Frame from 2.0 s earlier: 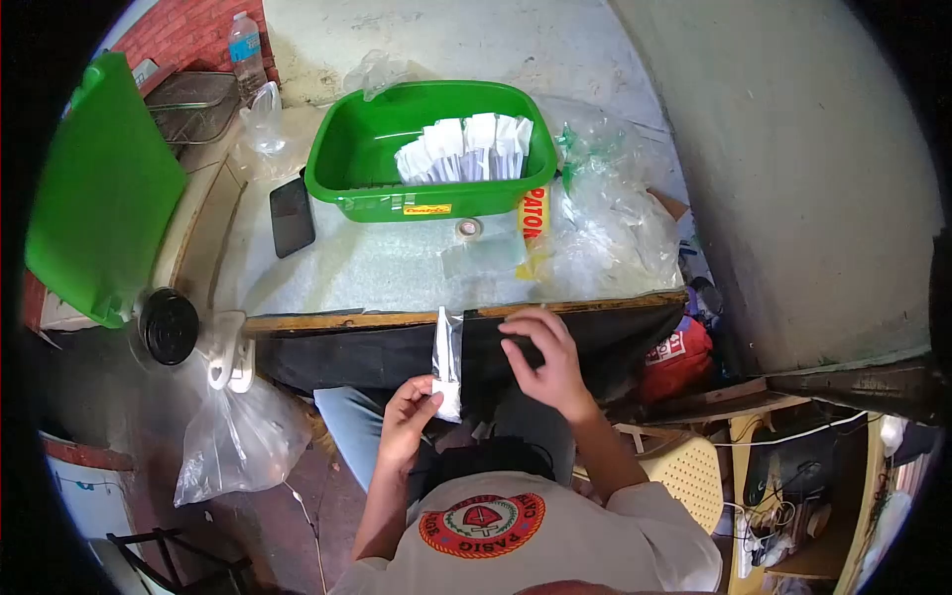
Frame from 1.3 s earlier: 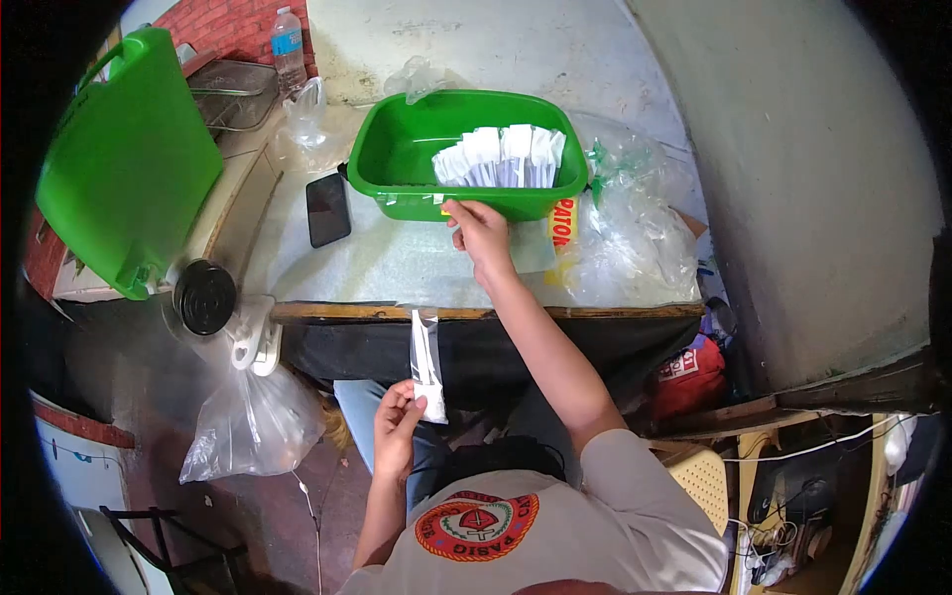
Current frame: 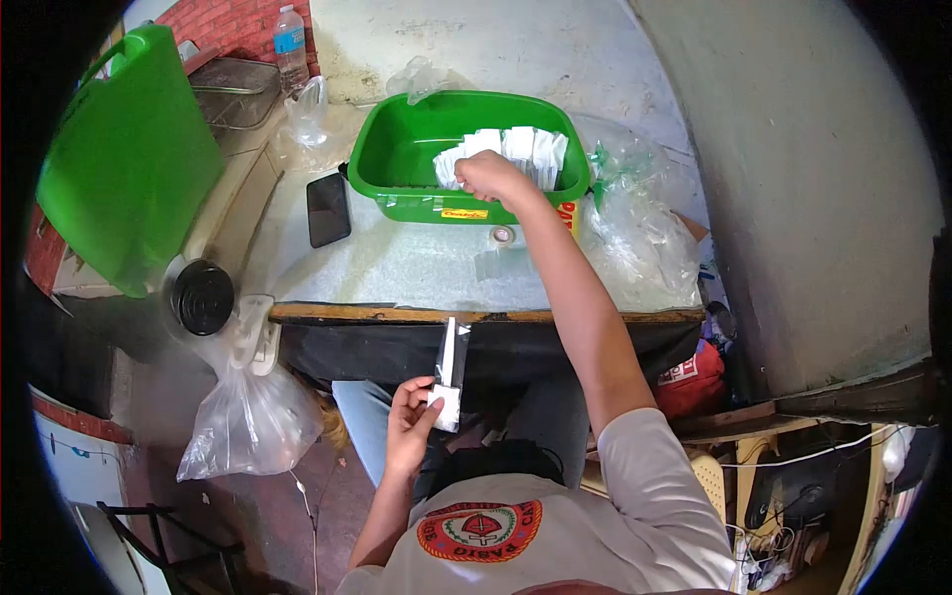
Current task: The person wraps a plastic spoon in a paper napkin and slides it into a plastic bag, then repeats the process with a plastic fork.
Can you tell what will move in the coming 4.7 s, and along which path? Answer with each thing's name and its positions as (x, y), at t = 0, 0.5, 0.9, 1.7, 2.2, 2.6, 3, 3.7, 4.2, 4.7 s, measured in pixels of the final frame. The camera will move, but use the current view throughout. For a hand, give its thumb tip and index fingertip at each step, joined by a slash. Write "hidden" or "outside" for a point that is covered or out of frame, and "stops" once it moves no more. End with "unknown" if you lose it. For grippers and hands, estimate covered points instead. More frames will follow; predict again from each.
napkin-wrapped plastic cutlery in clear sleeve: (449, 378) (481, 324) (549, 277) (556, 288) (553, 288) (553, 291) (550, 295) (551, 294) (540, 282) (538, 274)
small strip of clear tape: (454, 189) (484, 192) hidden hidden hidden hidden hidden hidden hidden hidden
left hand: (440, 403)/(435, 385) (468, 345)/(466, 328) (532, 290)/(535, 278) (545, 283)/(546, 268) (545, 285)/(546, 270) (545, 288)/(546, 270) (542, 288)/(544, 273) (544, 290)/(538, 266) (540, 291)/(536, 268) (523, 285)/(533, 254)
right hand: (458, 173)/(463, 188) (488, 174)/(496, 187) (549, 237)/(562, 240) (571, 275)/(572, 271) (571, 278)/(571, 271) (569, 283)/(575, 274) (564, 286)/(573, 279) (566, 288)/(578, 280) (564, 285)/(576, 278) (553, 273)/(562, 270)

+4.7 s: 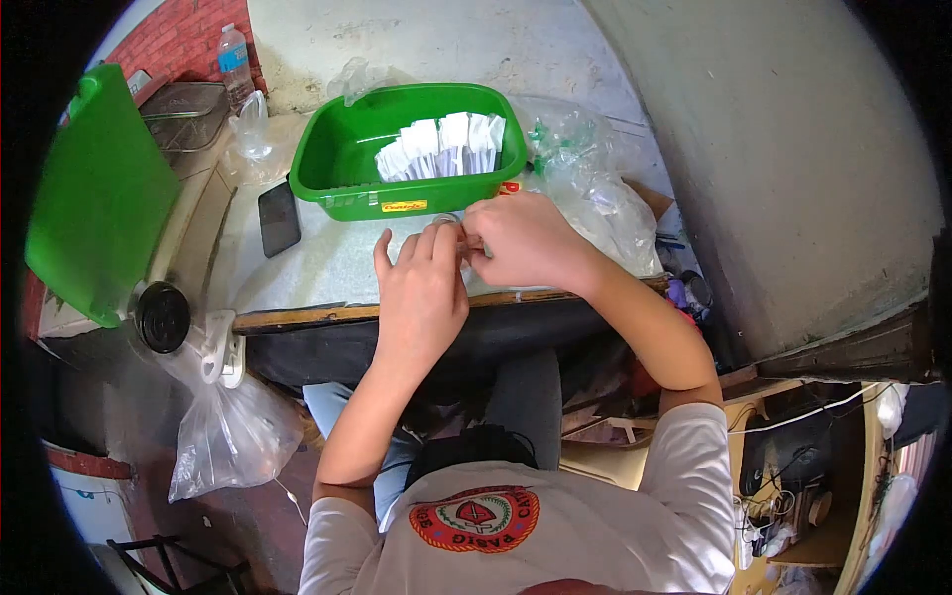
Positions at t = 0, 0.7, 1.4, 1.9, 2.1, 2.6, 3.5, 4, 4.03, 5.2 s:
napkin-wrapped plastic cutlery in clear sleeve: (466, 256) (464, 246) (465, 246) (465, 246) (471, 251) (477, 254) (474, 272) (457, 329) (457, 330) (446, 346)
left hand: (450, 268)/(454, 236) (436, 268)/(438, 228) (471, 260)/(461, 227) (461, 256)/(464, 229) (458, 254)/(466, 228) (462, 257)/(467, 223) (451, 274)/(452, 246) (431, 309)/(454, 310) (430, 311)/(454, 312) (427, 318)/(431, 313)
right hand: (480, 253)/(491, 250) (482, 248)/(493, 243) (485, 253)/(496, 246) (486, 251)/(497, 244) (487, 251)/(496, 243) (492, 251)/(502, 244) (491, 261)/(500, 237) (492, 323)/(471, 305) (492, 324)/(473, 307) (474, 379)/(460, 374)

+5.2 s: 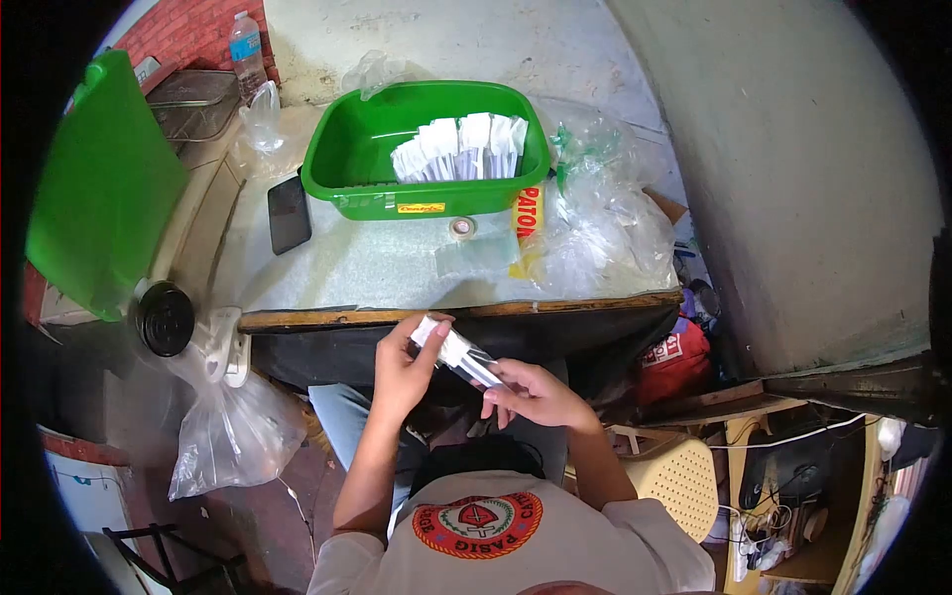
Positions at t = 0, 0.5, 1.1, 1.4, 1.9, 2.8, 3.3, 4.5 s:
napkin-wrapped plastic cutlery in clear sleeve: (461, 356) (459, 378) (482, 406) (512, 248) (503, 143) stops
left hand: (445, 329)/(448, 323) (444, 346)/(440, 323) (483, 388)/(469, 318) (439, 365)/(393, 307) (415, 399)/(402, 374) (439, 397)/(440, 396) (447, 402)/(449, 399) (446, 404)/(447, 401)
right hand: (491, 393)/(475, 387) (500, 388)/(494, 364) (474, 378)/(471, 363) (554, 221)/(560, 210) (507, 116)/(509, 107) (636, 221)/(637, 217) (639, 226)/(642, 220) (591, 149)/(626, 139)

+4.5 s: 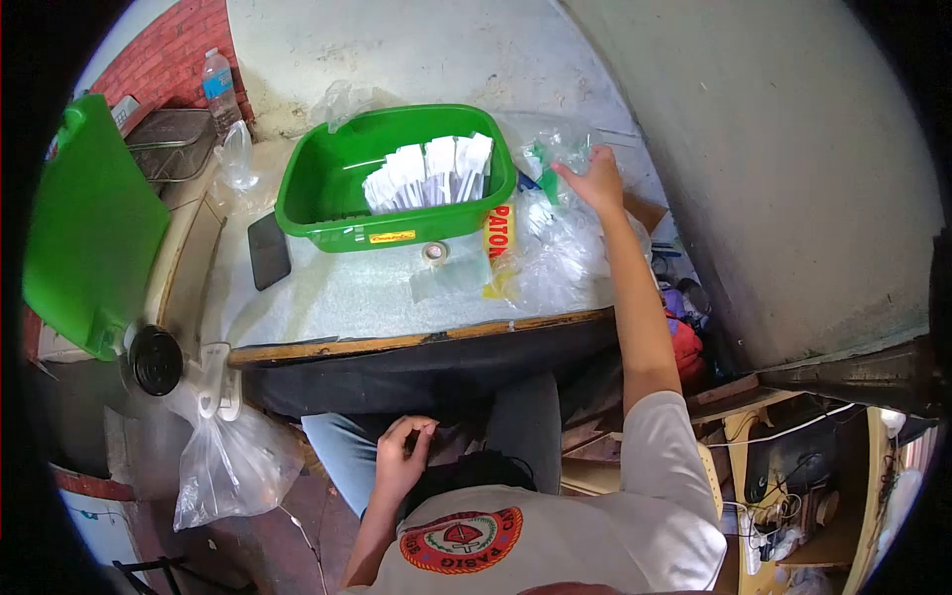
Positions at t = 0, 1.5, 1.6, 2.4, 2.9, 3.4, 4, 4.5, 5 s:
clear and green plastic napkin pack: (562, 164) (538, 202) (542, 194) (554, 198) (546, 198) stops
white paper napkin: hidden hidden hidden hidden hidden (544, 204) (551, 204) (620, 222) (496, 348)
left hand: (429, 427)/(430, 425) (520, 328)/(529, 304) (548, 255)/(554, 226) (533, 212)/(540, 188) (522, 221)/(530, 206) (519, 227)/(520, 216) (523, 221)/(523, 212) (554, 225)/(552, 210) (488, 357)/(485, 351)
right hand: (557, 162)/(592, 148) (538, 215)/(539, 184) (541, 212)/(544, 180) (563, 220)/(567, 194) (550, 209)/(557, 203) (548, 210)/(548, 200) (566, 212)/(564, 208) (639, 247)/(648, 240) (525, 365)/(540, 345)

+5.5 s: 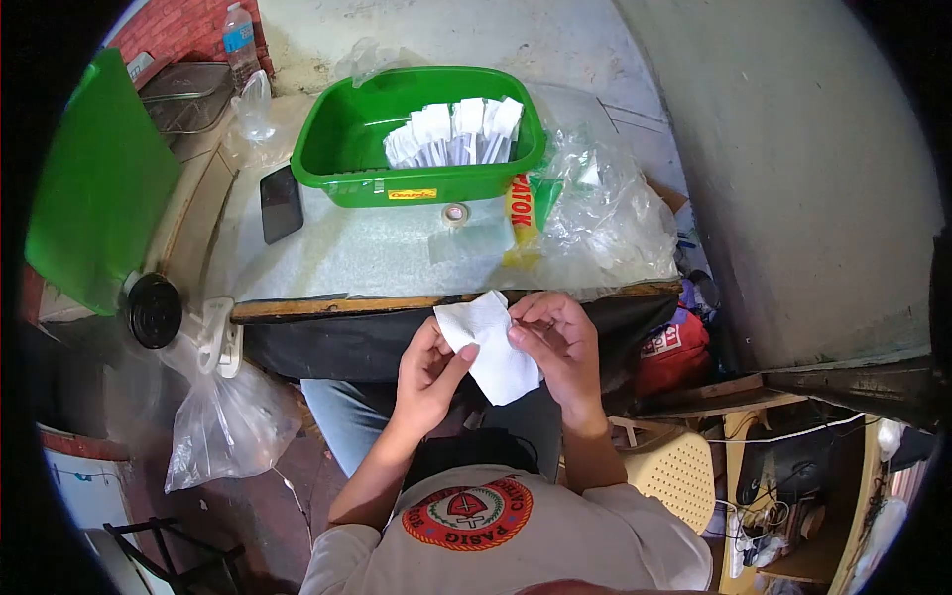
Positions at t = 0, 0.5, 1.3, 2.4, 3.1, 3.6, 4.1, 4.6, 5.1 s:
white paper napkin: (489, 345) (478, 357) (517, 353) (495, 367) (489, 351) (486, 349) (488, 346) (487, 350) (486, 355)
left hand: (472, 348)/(470, 326) (456, 343)/(431, 307) (497, 347)/(504, 327) (483, 339)/(494, 333) (475, 325)/(484, 307) (464, 334)/(479, 318) (469, 333)/(472, 300) (469, 335)/(474, 304) (469, 338)/(476, 312)
right hand: (515, 334)/(528, 316) (508, 326)/(515, 308) (512, 332)/(525, 322) (508, 328)/(507, 314) (521, 334)/(514, 321) (503, 323)/(515, 316) (498, 329)/(514, 321) stops

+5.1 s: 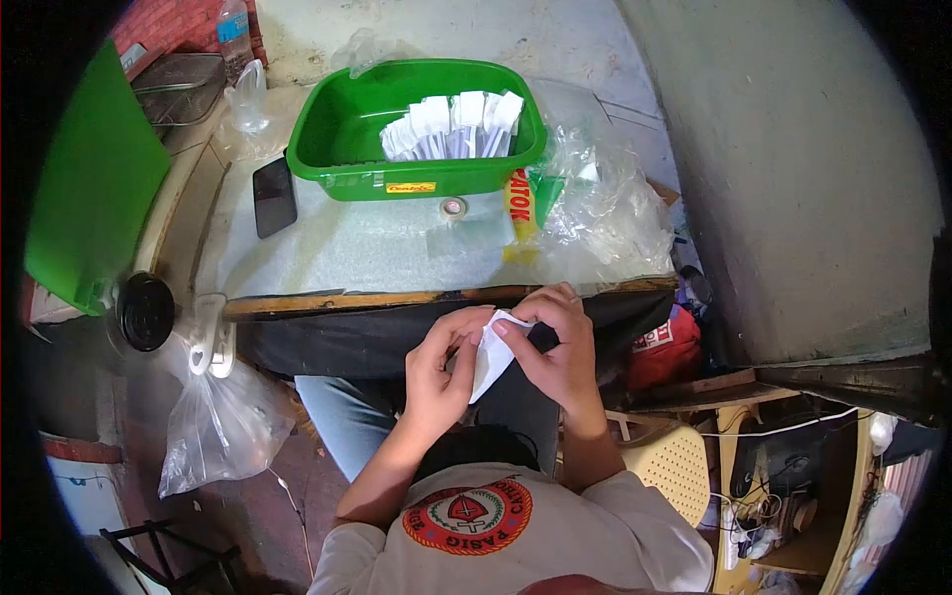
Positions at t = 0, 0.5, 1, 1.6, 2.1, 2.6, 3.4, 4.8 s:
left hand: (474, 335)/(482, 309) (486, 338)/(478, 311) (463, 321)/(448, 305) (456, 322)/(441, 314) (460, 323)/(446, 317) (446, 324)/(448, 321) (459, 329)/(475, 313) (473, 333)/(472, 309)
right hand: (500, 326)/(516, 322) (502, 329)/(526, 322) (510, 333)/(525, 326) (516, 328)/(538, 307) (531, 325)/(545, 308) (503, 332)/(494, 316) (524, 324)/(512, 308) (508, 337)/(509, 311)

